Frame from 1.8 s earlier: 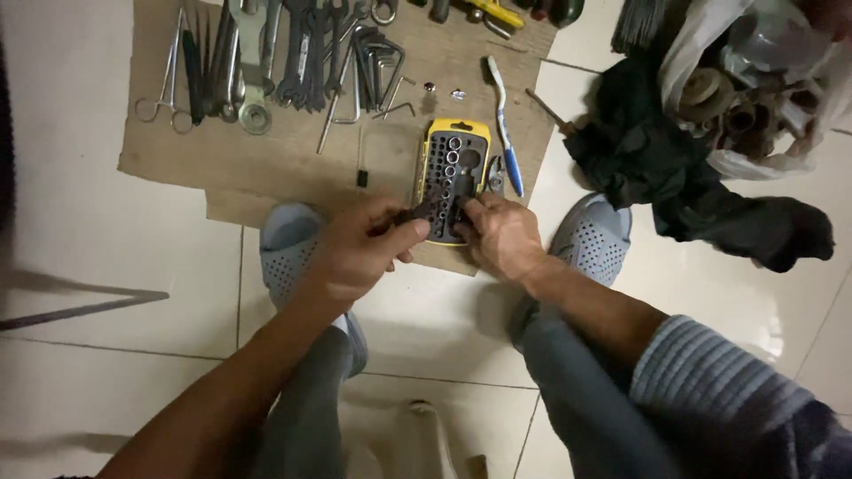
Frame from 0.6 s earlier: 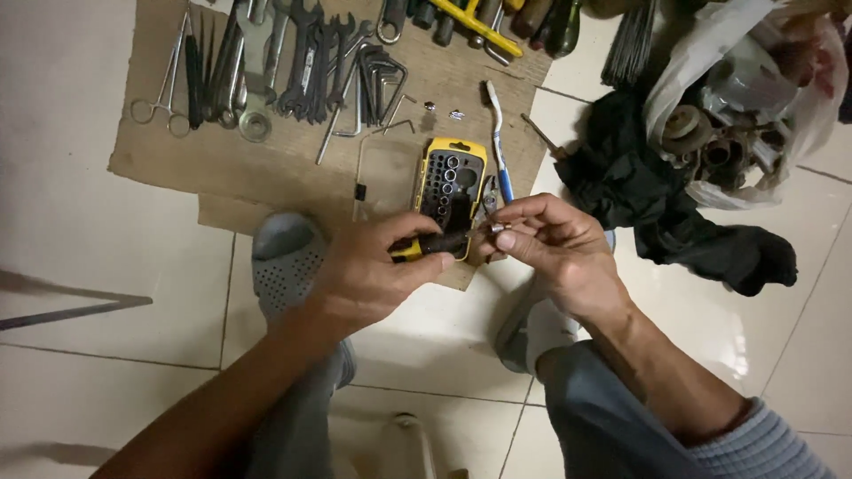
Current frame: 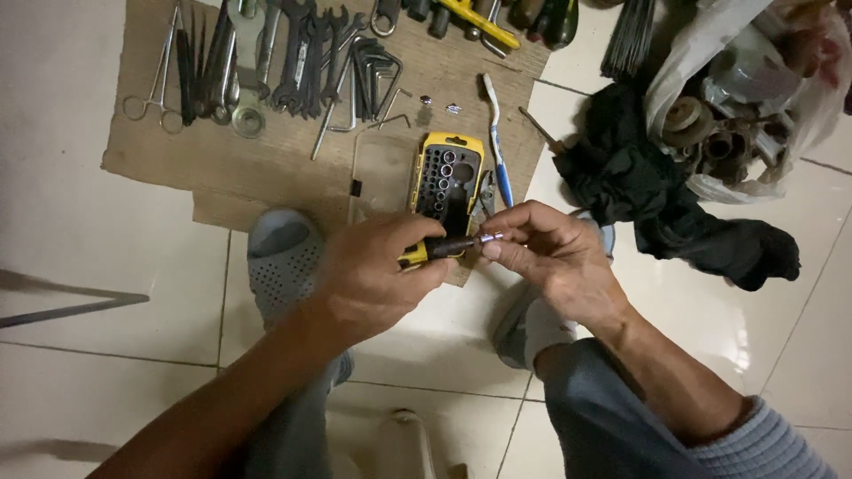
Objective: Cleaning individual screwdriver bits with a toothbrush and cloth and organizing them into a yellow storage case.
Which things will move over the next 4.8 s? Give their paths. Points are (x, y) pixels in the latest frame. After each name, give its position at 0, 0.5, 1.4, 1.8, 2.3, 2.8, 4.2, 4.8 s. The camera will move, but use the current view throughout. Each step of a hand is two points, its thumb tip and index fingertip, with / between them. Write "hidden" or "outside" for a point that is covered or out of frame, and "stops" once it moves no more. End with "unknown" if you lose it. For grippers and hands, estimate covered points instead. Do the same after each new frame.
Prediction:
yellow and black screwdriver handle: (429, 250) (429, 250) (424, 249) (425, 248) (426, 250) (425, 258) (382, 208) (399, 218)
silver socket adapter: (490, 238) (486, 240) (507, 229) (503, 230) (497, 236) (487, 245) (446, 222) (446, 222)
left hand: (448, 267)/(444, 234) (453, 263)/(445, 222) (445, 267)/(438, 230) (441, 267)/(438, 244) (445, 266)/(442, 240) (450, 270)/(441, 240) (402, 216)/(383, 208) (417, 225)/(411, 212)
right hand: (493, 254)/(486, 230) (500, 245)/(493, 231) (503, 244)/(504, 219) (504, 243)/(506, 219) (502, 250)/(499, 228) (497, 249)/(487, 245) (460, 212)/(454, 196) (437, 192)/(437, 199)

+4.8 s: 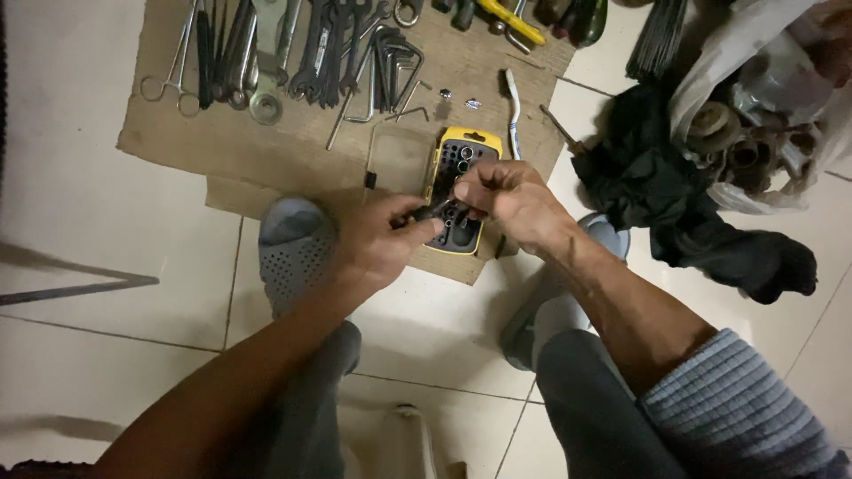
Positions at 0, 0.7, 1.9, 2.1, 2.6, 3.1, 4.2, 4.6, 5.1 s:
yellow and black screwdriver handle: (417, 216) (437, 229) (417, 225) (417, 222) (412, 223) (408, 221) (402, 220) (401, 217) (416, 207)
small dark screwdriver bit: (450, 200) (471, 214) (497, 199) (486, 196) (507, 145) (485, 112) (482, 106) stops
left hand: (436, 223)/(429, 210) (451, 232)/(449, 227) (437, 234)/(426, 226) (432, 232)/(422, 226) (430, 235)/(418, 229) (429, 233)/(415, 229) (420, 231)/(407, 227) (417, 228)/(406, 223) (425, 221)/(412, 204)
right hand: (457, 191)/(456, 198) (477, 213)/(474, 213) (500, 203)/(501, 194) (488, 200)/(487, 190) (509, 154)/(506, 146) (490, 124)/(487, 114) (450, 140)/(451, 139) (444, 150)/(452, 145) (468, 187)/(472, 167)

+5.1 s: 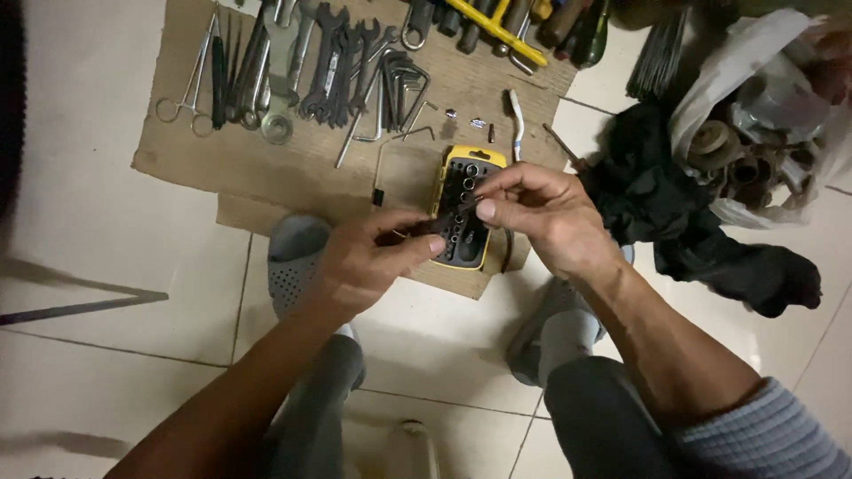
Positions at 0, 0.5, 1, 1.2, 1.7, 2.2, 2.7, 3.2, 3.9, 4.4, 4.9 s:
yellow and black screwdriver handle: (426, 228) (433, 238) (427, 238) (427, 240) (427, 244) (431, 242) (433, 242) (431, 240) (435, 240) stops
small steel screwdriver bit: (474, 201) (482, 219) (484, 217) (485, 218) (481, 228) (487, 221) (484, 226) (487, 222) (485, 225) (499, 217) (497, 223)
left hand: (435, 242)/(422, 224) (448, 252)/(441, 225) (447, 254)/(443, 236) (449, 261)/(449, 250) (450, 250)/(444, 229) (454, 242)/(447, 219) (453, 242)/(448, 224) (451, 247)/(444, 221) (460, 249)/(450, 218) (454, 249)/(453, 247) (460, 249)/(453, 224)
right hand: (477, 210)/(480, 190) (487, 228)/(485, 213) (490, 231)/(486, 216) (491, 234)/(486, 219) (485, 242)/(481, 231) (496, 234)/(491, 226) (491, 227)/(492, 236) (497, 218)/(493, 229) (490, 230)/(489, 230) (513, 224)/(510, 213) (507, 234)/(507, 219)

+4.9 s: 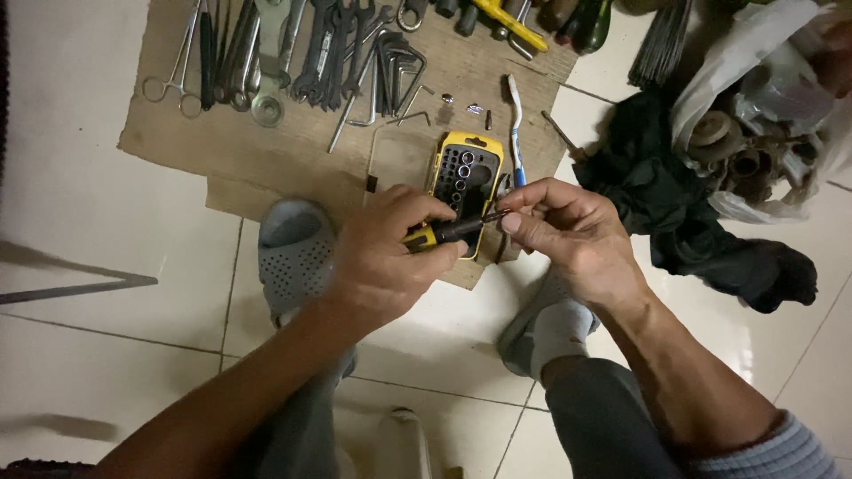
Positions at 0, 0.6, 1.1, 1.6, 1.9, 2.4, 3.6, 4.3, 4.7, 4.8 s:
small steel screwdriver bit: (497, 216) (493, 224) (495, 224) (496, 235) (495, 239) (505, 227) (494, 222) (498, 215) stops
left hand: (458, 243)/(451, 216) (459, 250)/(455, 224) (460, 249)/(457, 220) (462, 255)/(461, 229) (466, 258)/(466, 235) (473, 252)/(469, 226) (462, 264)/(455, 214) (456, 264)/(444, 232) (466, 258)/(451, 231) (466, 259)/(447, 238)
right hand: (507, 227)/(507, 212) (503, 237)/(499, 222) (505, 233)/(499, 223) (506, 238)/(497, 238) (502, 241)/(493, 243) (508, 234)/(500, 234) (504, 230)/(500, 221) stops

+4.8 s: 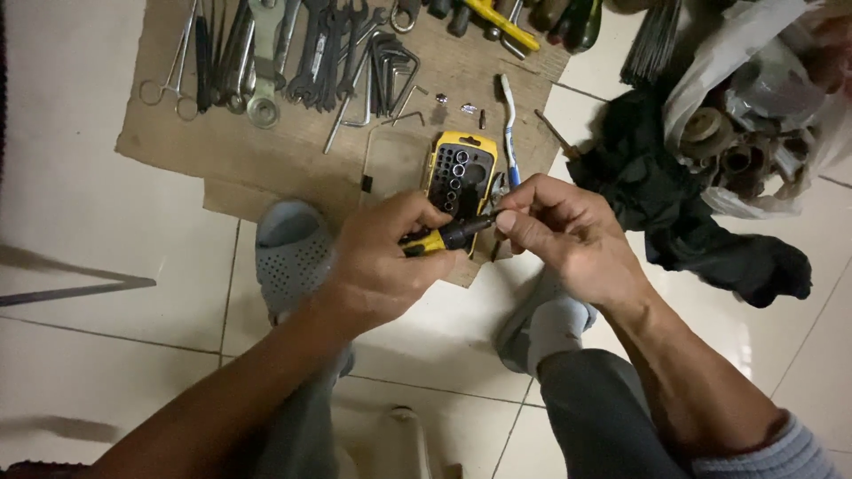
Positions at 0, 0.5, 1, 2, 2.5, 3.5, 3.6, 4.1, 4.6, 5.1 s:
small steel screwdriver bit: (495, 216) (499, 215) (491, 216) (492, 224) (498, 221) (497, 216) (498, 214) (504, 197) (502, 211) (498, 229)
left hand: (462, 257)/(443, 236) (456, 256)/(441, 230) (448, 271)/(446, 238) (460, 271)/(454, 233) (458, 272)/(455, 227) (463, 247)/(453, 213) (465, 250)/(454, 218) (453, 252)/(444, 217) (461, 259)/(448, 219) (465, 268)/(453, 236)
right hand: (504, 224)/(500, 220) (507, 222)/(502, 219) (503, 221)/(497, 221) (508, 225)/(504, 231) (510, 221)/(508, 228) (505, 215)/(499, 218) (507, 215)/(500, 218) (528, 202)/(522, 190) (516, 219)/(510, 204) (505, 241)/(498, 225)

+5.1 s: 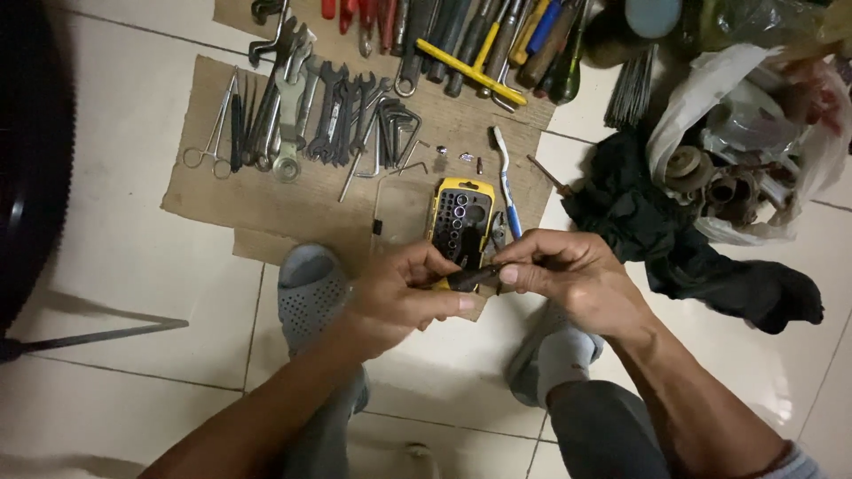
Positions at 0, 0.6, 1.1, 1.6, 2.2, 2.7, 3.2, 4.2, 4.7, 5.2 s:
yellow and black screwdriver handle: (453, 281) (452, 283) (441, 273) (425, 270) (426, 272) (423, 268) (421, 268) (415, 262) (407, 251) (436, 242)
yellow bit storage case: (459, 232) (459, 232) (459, 232) (459, 232) (461, 234) (447, 259) stops
small steel screwdriver bit: (498, 269) (502, 266) (486, 255) (463, 249) (464, 250) (457, 248) (453, 251) (451, 233) (434, 224) (477, 209)
black cloth: (623, 198) (623, 198) (623, 198) (623, 198) (623, 198) (623, 198) (618, 192) (481, 222) (505, 225) (650, 258)
left hand: (470, 305)/(459, 277) (476, 307)/(460, 274) (457, 291)/(451, 271) (442, 290)/(427, 271) (443, 294)/(427, 273) (435, 289)/(421, 272) (434, 287)/(422, 271) (430, 280)/(413, 266) (425, 263)/(412, 256) (438, 252)/(445, 242)
right hand: (505, 279)/(498, 265) (510, 271)/(504, 267) (500, 258)/(495, 248) (503, 203)/(520, 196) (490, 207)/(489, 165) (505, 227)/(502, 207) (639, 208)/(640, 207) (462, 168)/(462, 161) (516, 204)/(509, 180) (705, 223)/(708, 207)

